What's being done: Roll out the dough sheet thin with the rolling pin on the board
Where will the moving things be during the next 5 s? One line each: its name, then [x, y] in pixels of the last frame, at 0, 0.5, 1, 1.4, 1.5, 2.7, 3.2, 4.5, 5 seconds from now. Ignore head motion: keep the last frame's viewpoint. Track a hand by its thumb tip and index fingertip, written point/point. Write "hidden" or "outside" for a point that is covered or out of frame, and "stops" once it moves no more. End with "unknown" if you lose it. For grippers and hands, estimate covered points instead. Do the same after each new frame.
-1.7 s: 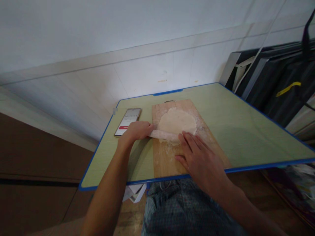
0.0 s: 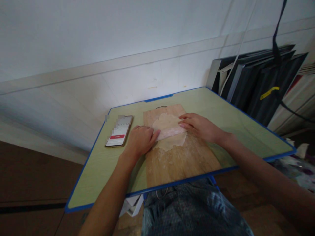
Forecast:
wooden rolling pin: [168, 132] [166, 131] [163, 132] [161, 136] [162, 137] [161, 137] [162, 132] [159, 133] [158, 128]
right hand: [180, 124]/[178, 124] [163, 115]/[165, 118] [165, 118]/[164, 118] [170, 126]/[169, 125] [171, 131]/[169, 127] [169, 128]/[168, 128] [165, 116]/[166, 118] [167, 119]/[169, 122] [162, 112]/[162, 112]

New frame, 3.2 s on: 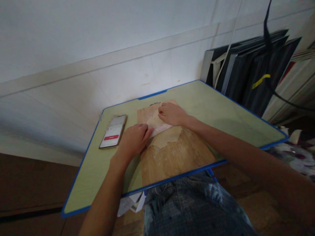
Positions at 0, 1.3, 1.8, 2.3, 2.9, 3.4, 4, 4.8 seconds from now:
wooden rolling pin: [157, 130] [154, 130] [152, 125] stops
left hand: [152, 128]/[147, 136] [156, 134]/[147, 134] [154, 131]/[146, 134] stops
right hand: [159, 113]/[160, 115] [160, 116]/[163, 119] [155, 109]/[156, 109] [160, 118]/[162, 120] [155, 112]/[156, 110] [156, 113]/[158, 115] stops

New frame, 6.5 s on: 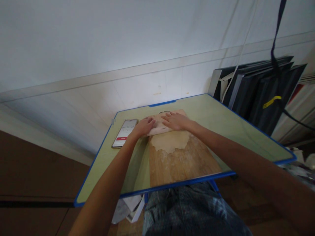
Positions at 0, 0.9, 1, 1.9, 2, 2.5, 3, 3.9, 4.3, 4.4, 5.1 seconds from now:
wooden rolling pin: [160, 130] [161, 131] [160, 129] [162, 134] [161, 129] [163, 141] [162, 130] [162, 128] [163, 135] [163, 137] [162, 133]
left hand: [154, 120]/[155, 122] [153, 121]/[152, 126] [152, 120]/[152, 124] [154, 125]/[154, 128] [153, 119]/[153, 122] [155, 141]/[156, 135] [155, 123]/[157, 123] [160, 119]/[160, 122] [162, 132]/[164, 132] [163, 134]/[164, 134] [163, 129]/[164, 129]
right hand: [162, 123]/[162, 119] [161, 125]/[161, 121] [161, 122]/[161, 119] [164, 125]/[166, 124] [164, 118]/[166, 119] [169, 150]/[168, 134] [163, 121]/[164, 121] [163, 121]/[166, 121] [164, 135]/[165, 132] [165, 137]/[166, 134] [165, 129]/[166, 129]

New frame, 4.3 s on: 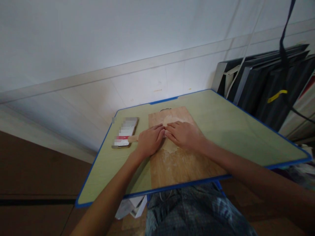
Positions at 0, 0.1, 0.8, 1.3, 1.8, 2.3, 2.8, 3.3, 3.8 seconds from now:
wooden rolling pin: [164, 134] [165, 135] [164, 131] [163, 127] [163, 133] [163, 130] stops
left hand: [164, 131]/[165, 130] [164, 132]/[165, 132] [164, 127]/[166, 127] [163, 119]/[162, 123] [167, 128]/[170, 128] [166, 123]/[169, 126] [164, 121]/[166, 124] [164, 121]/[166, 122] [162, 118]/[163, 120]
right hand: [166, 133]/[167, 130] [166, 136]/[168, 132] [166, 127]/[168, 127] [166, 119]/[169, 116] [168, 124]/[170, 126] [168, 122]/[169, 122] [166, 120]/[167, 120] [166, 120]/[168, 120] [166, 118]/[168, 121]

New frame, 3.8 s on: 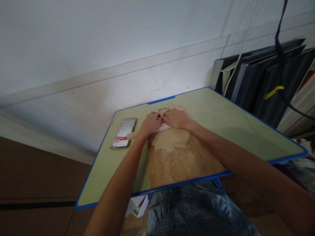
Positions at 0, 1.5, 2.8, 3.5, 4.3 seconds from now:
wooden rolling pin: [159, 128] [162, 133] [170, 142] [170, 143] [166, 141]
left hand: [160, 117]/[161, 120] [158, 137]/[158, 129] [158, 141]/[156, 132] [159, 142]/[157, 134] [149, 141]/[151, 142]
right hand: [163, 117]/[166, 120] [166, 131]/[165, 126] [181, 140]/[178, 128] [181, 139]/[178, 129] [176, 145]/[171, 136]

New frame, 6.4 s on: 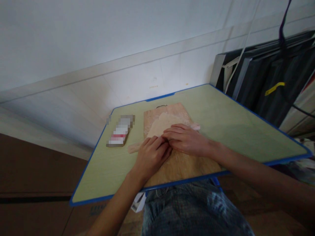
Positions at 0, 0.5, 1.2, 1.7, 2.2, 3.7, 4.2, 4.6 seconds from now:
wooden rolling pin: [166, 138] [166, 138] [165, 138] [165, 138] [165, 137] [163, 132] [160, 126] [164, 123]
left hand: [170, 147]/[168, 147] [168, 145]/[167, 146] [167, 145]/[167, 147] [168, 145]/[167, 146] [167, 146]/[167, 147] [174, 157]/[175, 144] [180, 173]/[181, 146] [177, 175]/[180, 149]
right hand: [168, 144]/[166, 145] [169, 144]/[165, 141] [169, 144]/[164, 141] [168, 144]/[165, 145] [167, 145]/[164, 145] [177, 141]/[170, 140] [179, 128]/[172, 119] [178, 130]/[173, 121]

